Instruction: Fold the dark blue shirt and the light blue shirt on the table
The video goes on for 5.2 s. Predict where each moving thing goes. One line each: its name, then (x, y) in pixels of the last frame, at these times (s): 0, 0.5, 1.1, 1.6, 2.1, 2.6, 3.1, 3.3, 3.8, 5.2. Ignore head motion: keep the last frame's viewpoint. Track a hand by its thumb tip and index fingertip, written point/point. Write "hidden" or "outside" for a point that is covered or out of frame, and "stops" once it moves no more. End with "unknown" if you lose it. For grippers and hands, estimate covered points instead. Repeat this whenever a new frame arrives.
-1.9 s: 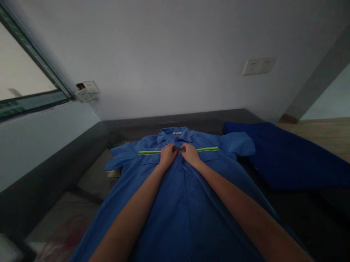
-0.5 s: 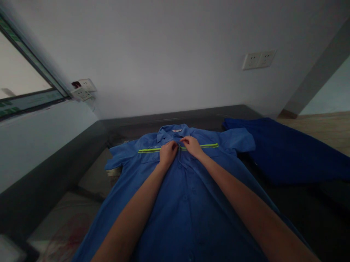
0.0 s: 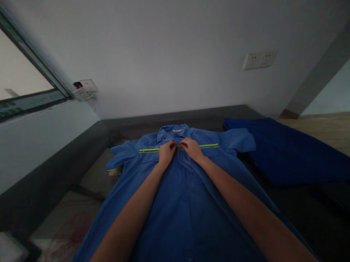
right hand: (181, 145)/(178, 145) (182, 144)/(180, 144) (180, 146)/(179, 146) (178, 144)/(178, 145) (180, 144)/(180, 145) (180, 144)/(180, 145) (180, 143)/(179, 144) (180, 143)/(179, 144) (184, 145)/(182, 142) (187, 147)/(185, 149)

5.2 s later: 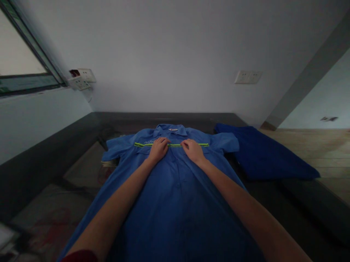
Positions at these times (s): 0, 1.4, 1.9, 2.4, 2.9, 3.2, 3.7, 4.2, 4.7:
left hand: (166, 145)/(171, 143) (172, 163)/(169, 163) (172, 162)/(172, 163) (172, 161)/(171, 162) (171, 161)/(172, 163) (170, 159)/(171, 161) (169, 161)/(172, 162) stops
right hand: (183, 144)/(181, 146) (176, 157)/(175, 156) (176, 160)/(174, 158) (176, 160)/(173, 158) (179, 159)/(174, 159) (177, 158)/(173, 158) (176, 158)/(173, 160) stops

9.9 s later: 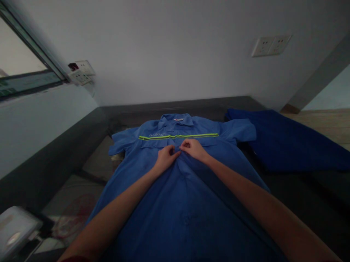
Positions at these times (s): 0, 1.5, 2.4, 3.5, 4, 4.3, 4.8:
light blue shirt with neon stripe: (184, 172) (184, 172) (184, 173) (183, 177) (181, 176) (183, 164) (183, 156)
left hand: (180, 153)/(174, 155) (178, 153)/(175, 155) (174, 151)/(177, 146) (132, 153)/(129, 148) (136, 154)/(139, 149) (140, 145)/(143, 142) (141, 140)/(144, 135)
right hand: (179, 148)/(181, 150) (180, 150)/(182, 150) (184, 148)/(182, 143) (236, 146)/(237, 144) (229, 146)/(222, 140) (224, 136)/(220, 131) (222, 131)/(218, 126)

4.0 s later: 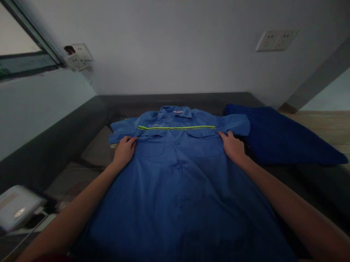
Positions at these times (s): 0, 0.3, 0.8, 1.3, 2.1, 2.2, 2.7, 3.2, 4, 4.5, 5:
light blue shirt with neon stripe: (178, 165) (181, 155) (181, 147) (181, 148) (182, 147) (182, 147) (183, 144) (180, 142) (181, 145) stops
left hand: (135, 143)/(138, 139) (139, 135)/(142, 132) (141, 130)/(143, 126) (177, 146)/(178, 144) (179, 149)/(179, 149) (179, 149)/(178, 150) (178, 145)/(176, 146) (178, 144)/(176, 146) (178, 146)/(177, 147) stops
right hand: (225, 139)/(219, 133) (221, 129)/(218, 125) (220, 125)/(216, 120) (191, 146)/(191, 146) (187, 147)/(187, 145) (189, 146)/(187, 146) (188, 140)/(187, 138) (185, 146)/(184, 141) (185, 147)/(180, 143) stops

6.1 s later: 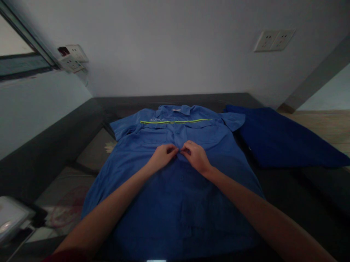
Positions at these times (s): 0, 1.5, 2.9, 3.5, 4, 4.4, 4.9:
left hand: (178, 149)/(178, 155) (180, 153)/(174, 157) (178, 152)/(175, 157) (180, 153)/(176, 157) (179, 169)/(178, 173) (180, 179)/(180, 177) (180, 183)/(179, 180)
right hand: (182, 151)/(181, 153) (181, 149)/(180, 151) (182, 149)/(183, 149) (182, 149)/(185, 149) (188, 169)/(187, 169) (183, 189)/(186, 180) (200, 181)/(192, 175)

